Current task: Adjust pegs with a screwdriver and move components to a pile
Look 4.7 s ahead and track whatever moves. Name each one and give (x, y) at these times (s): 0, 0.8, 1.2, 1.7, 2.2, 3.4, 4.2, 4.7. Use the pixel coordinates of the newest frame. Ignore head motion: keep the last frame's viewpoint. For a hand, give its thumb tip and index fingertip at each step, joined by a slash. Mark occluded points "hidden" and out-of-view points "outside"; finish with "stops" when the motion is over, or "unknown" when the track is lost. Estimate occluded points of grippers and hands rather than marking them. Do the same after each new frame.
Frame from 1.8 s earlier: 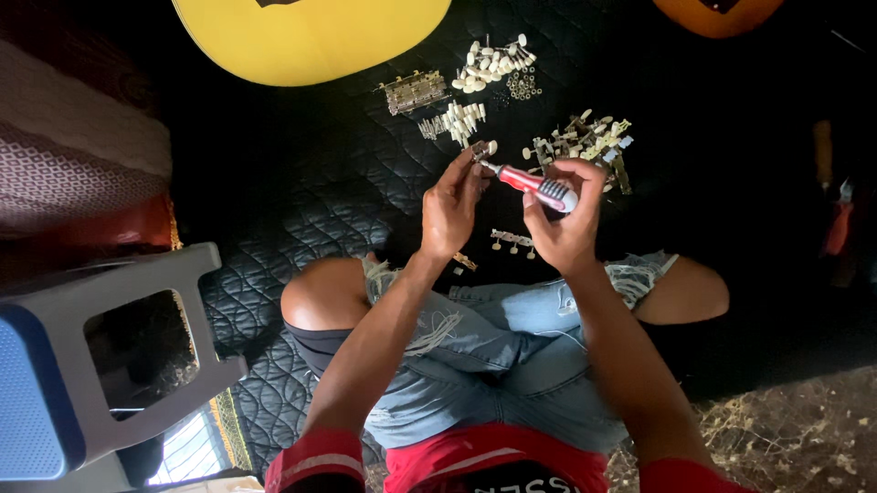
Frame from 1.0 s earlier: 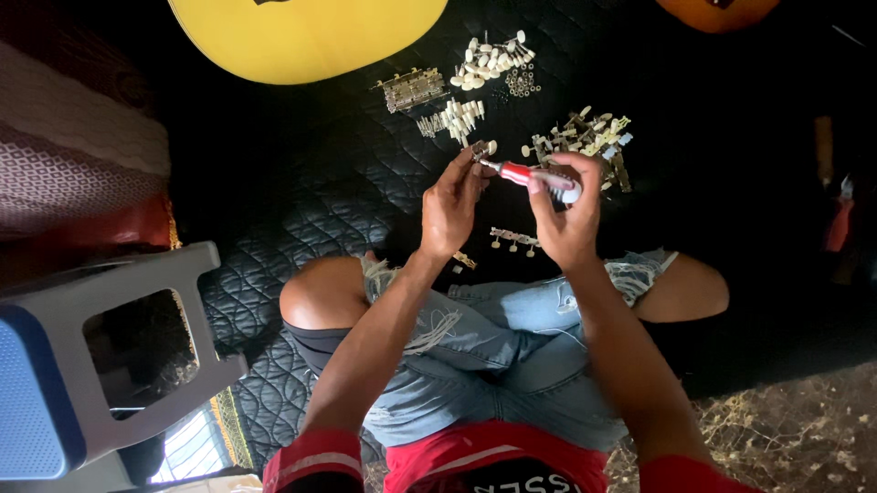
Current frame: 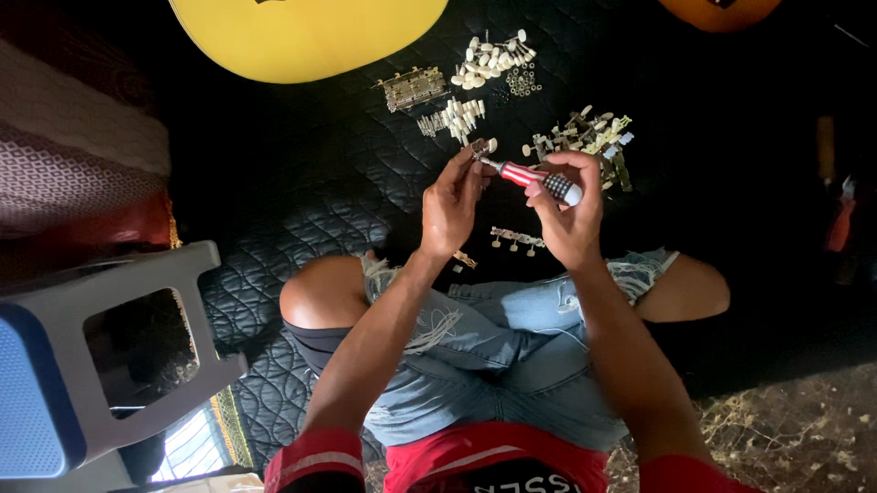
flag-patterned screwdriver: (537, 179) (560, 196) (543, 191) (540, 193) (543, 189) (553, 186) stops
metal tuner mounting plate: (480, 152) (480, 171) (497, 180) (508, 169) (507, 175) stops
tuning peg with white oval knob: (492, 144) (490, 142) (511, 157) (520, 162) stops
left hand: (477, 170)/(476, 144) (473, 166)/(465, 136) (494, 178)/(488, 147) (506, 187)/(501, 146) stops
right hand: (535, 186)/(553, 157) (561, 177)/(556, 173) (513, 181)/(519, 171) (510, 181)/(516, 174) (511, 185)/(513, 185) (524, 184)/(534, 176) stops

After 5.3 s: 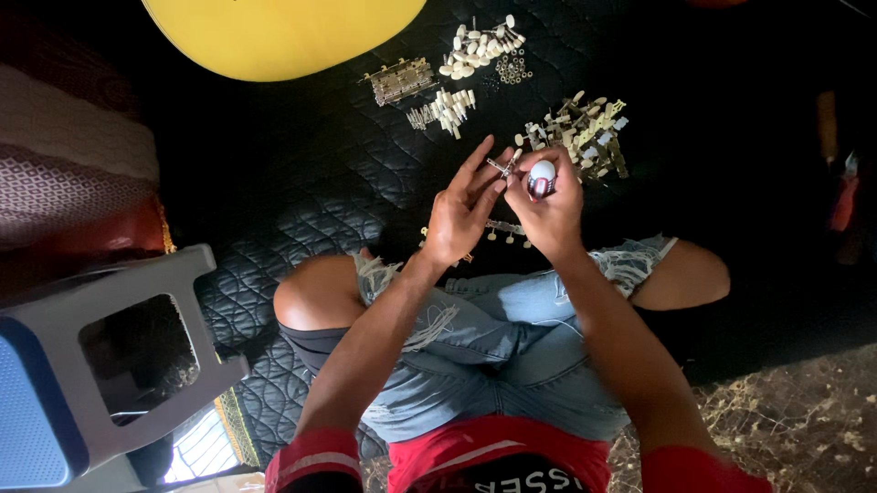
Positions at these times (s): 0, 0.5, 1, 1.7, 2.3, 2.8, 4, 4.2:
flag-patterned screwdriver: (541, 178) (536, 183) (540, 180) (543, 182) (552, 176) (504, 180) (519, 100) (510, 139)
metal tuner mounting plate: (506, 171) (501, 167) (505, 169) (500, 162) (430, 145) (405, 154) (385, 115) (427, 118)
tuning peg with white oval knob: (517, 155) (513, 152) (516, 153) (510, 153) hidden hidden hidden (442, 118)
small metal string post: (495, 164) (490, 160) (493, 162) (487, 158) (424, 136) (387, 132) (372, 109) (387, 115)
left hand: (502, 187)/(493, 136) (496, 180)/(492, 138) (502, 184)/(495, 138) (492, 178)/(484, 138) (429, 151)/(413, 122) (396, 144)/(377, 118) (376, 126)/(363, 97) (416, 138)/(412, 100)
right hand: (516, 175)/(524, 169) (515, 172)/(521, 167) (517, 173)/(524, 168) (531, 170)/(527, 161) (535, 186)/(546, 185) (494, 187)/(498, 175) (493, 88)/(498, 84) (486, 115)/(486, 112)

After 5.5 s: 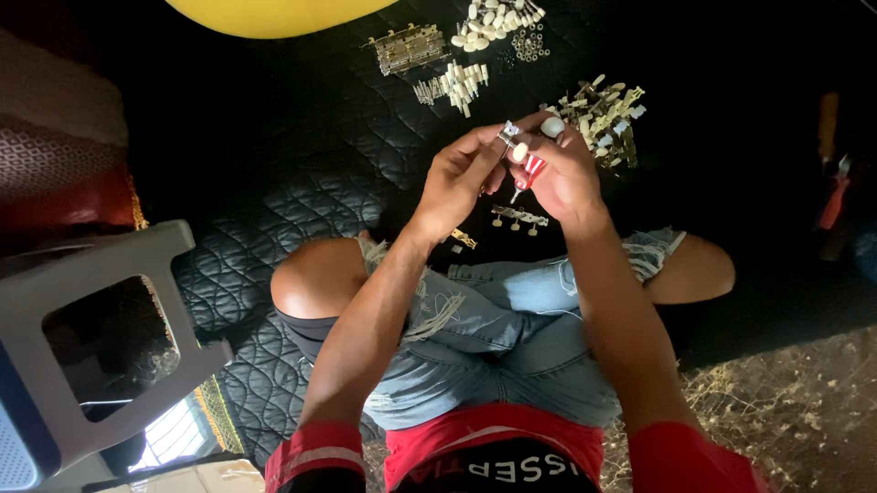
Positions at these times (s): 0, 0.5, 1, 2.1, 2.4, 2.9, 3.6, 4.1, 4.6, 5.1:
flag-patterned screwdriver: (537, 157) (554, 146) (477, 99) (529, 192) (519, 192) (464, 112) (453, 107) (455, 89) (518, 72) (568, 54)
metal tuner mounting plate: (507, 137) (392, 103) (362, 97) (373, 98) (370, 98) (351, 94) (352, 95) (354, 95) (351, 96) (365, 86)
tuning peg with white oval knob: (519, 152) (404, 91) (370, 81) (383, 83) (381, 84) (361, 80) (364, 80) (365, 81) (364, 82) (379, 75)
small metal string post: (504, 138) (520, 122) hidden hidden hidden hidden hidden hidden hidden hidden
left hand: (497, 145)/(513, 129) (386, 106)/(403, 101) (353, 103)/(364, 88) (365, 104)/(377, 90) (362, 109)/(371, 85) (342, 102)/(353, 89) (344, 104)/(351, 83) (345, 98)/(357, 86) (342, 101)/(355, 87) (363, 97)/(367, 75)
right hand: (518, 140)/(517, 129) (528, 121)/(534, 115) (454, 103)/(455, 103) (521, 209)/(533, 181) (507, 215)/(512, 202) (448, 114)/(464, 121) (449, 114)/(455, 110) (441, 94)/(451, 88) (500, 79)/(501, 74) (539, 59)/(545, 48)

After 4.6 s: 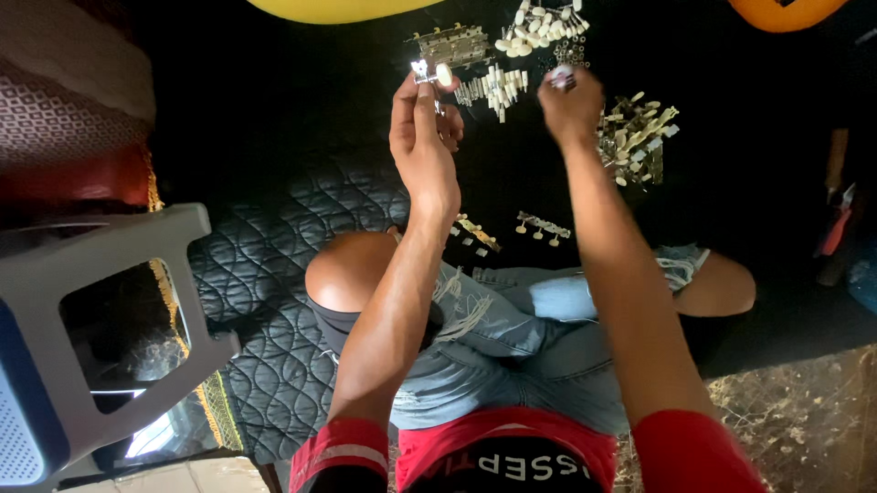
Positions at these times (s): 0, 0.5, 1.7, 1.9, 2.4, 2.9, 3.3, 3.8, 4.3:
flag-patterned screwdriver: (562, 79) (623, 66) (611, 157) (607, 163) (589, 176) (578, 182) (567, 187) (592, 178) (577, 176)
metal tuner mounting plate: (429, 88) (441, 79) (535, 112) (556, 138) (556, 146) (545, 151) (544, 152) (561, 149) hidden
tuning peg with white oval knob: (444, 75) (457, 70) (552, 119) (569, 149) (565, 161) (557, 162) (555, 166) (565, 165) hidden
left hand: (421, 93)/(433, 79) (439, 90)/(443, 69) (529, 124)/(538, 92) (545, 145)/(558, 120) (551, 152)/(561, 134) (543, 154)/(554, 141) (541, 155)/(554, 144) (560, 152)/(570, 136) (575, 161)/(580, 137)
right hand: (543, 85)/(545, 81) (593, 69)/(600, 59) (583, 158)/(582, 140) (579, 158)/(582, 145) (564, 167)/(572, 163) (560, 169)/(564, 165) (551, 173)/(555, 166) (569, 171)/(565, 172) (555, 179)/(551, 178)

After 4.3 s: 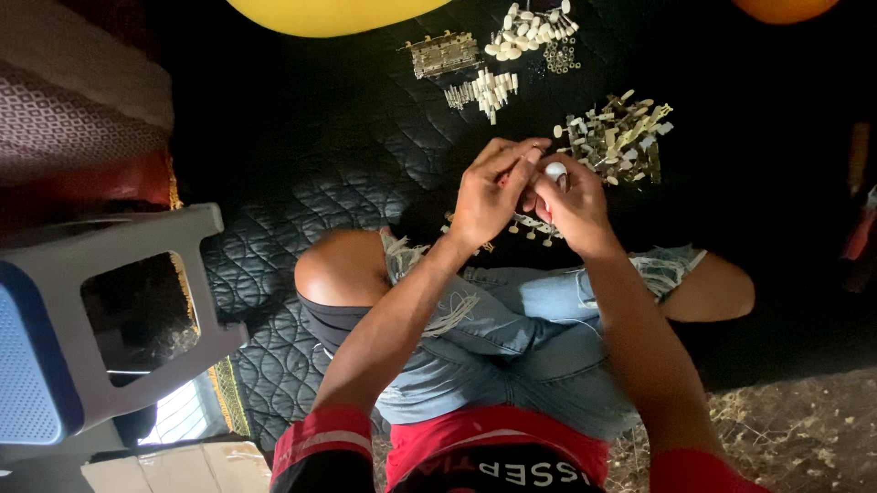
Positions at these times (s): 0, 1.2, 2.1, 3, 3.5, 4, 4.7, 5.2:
flag-patterned screwdriver: (556, 175) (570, 174) (551, 149) (448, 43) (455, 39) (562, 26) (559, 29) (556, 40)
metal tuner mounting plate: hidden (522, 138) (523, 117) (436, 48) (433, 47) (437, 41) stops
left hand: (538, 158)/(543, 134) (506, 138)/(512, 116) (493, 137)/(470, 111) (468, 119)/(457, 90) (473, 119)/(462, 88) (521, 155)/(528, 131) (530, 187)/(532, 158) (527, 176)/(526, 149)
right hand: (534, 178)/(531, 177) (540, 164)/(544, 153) (520, 140)/(520, 145) (436, 46)/(440, 42) (441, 48)/(445, 35) (535, 14)/(538, 18) (535, 31)/(540, 34) (530, 42)/(537, 37)

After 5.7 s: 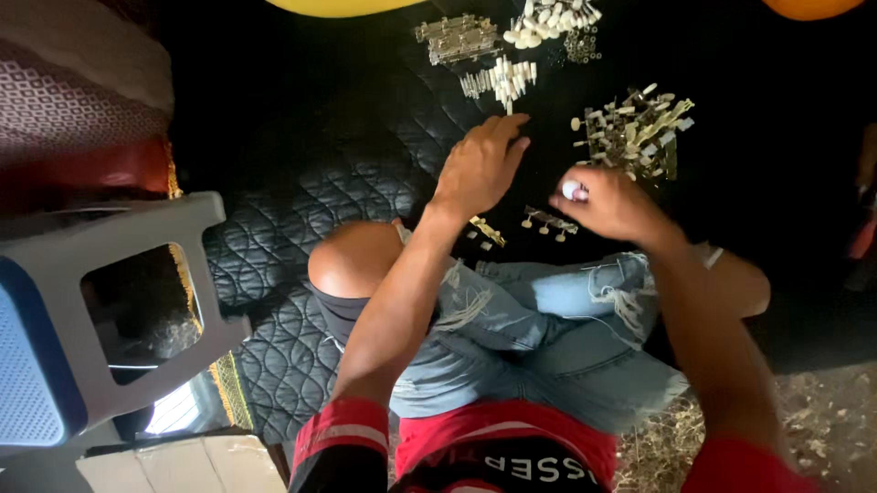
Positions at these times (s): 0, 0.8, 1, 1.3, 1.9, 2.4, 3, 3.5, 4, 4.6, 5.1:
flag-patterned screwdriver: (574, 190) (559, 217) (557, 215) (594, 189) (661, 162) (627, 169) (634, 172) (631, 171) (644, 172) stops
gold tuner strip with square knobs: (485, 230) (501, 239) (497, 239) (526, 222) (628, 196) hidden hidden hidden hidden hidden hidden
silver tuner strip with three white knobs: (551, 220) (549, 218) (551, 219) (576, 189) (612, 162) (586, 158) (576, 155) (581, 150) (604, 139) stops
left hand: (524, 143)/(525, 119) (506, 224)/(496, 221) (494, 239)/(485, 230) (517, 217)/(507, 213) (569, 181)/(569, 162) (575, 165)/(583, 146) (576, 175)/(573, 136) (574, 176)/(577, 132) (567, 172)/(566, 126) (580, 166)/(584, 144) (573, 168)/(579, 154)
right hand: (559, 208)/(562, 195) (560, 237)/(561, 220) (560, 226)/(562, 224) (584, 203)/(588, 194) (624, 154)/(631, 159) (596, 166)/(600, 159) (609, 157)/(610, 145) (594, 173)/(604, 140) (627, 153)/(637, 131) (628, 145)/(632, 137) (641, 141)/(624, 144)

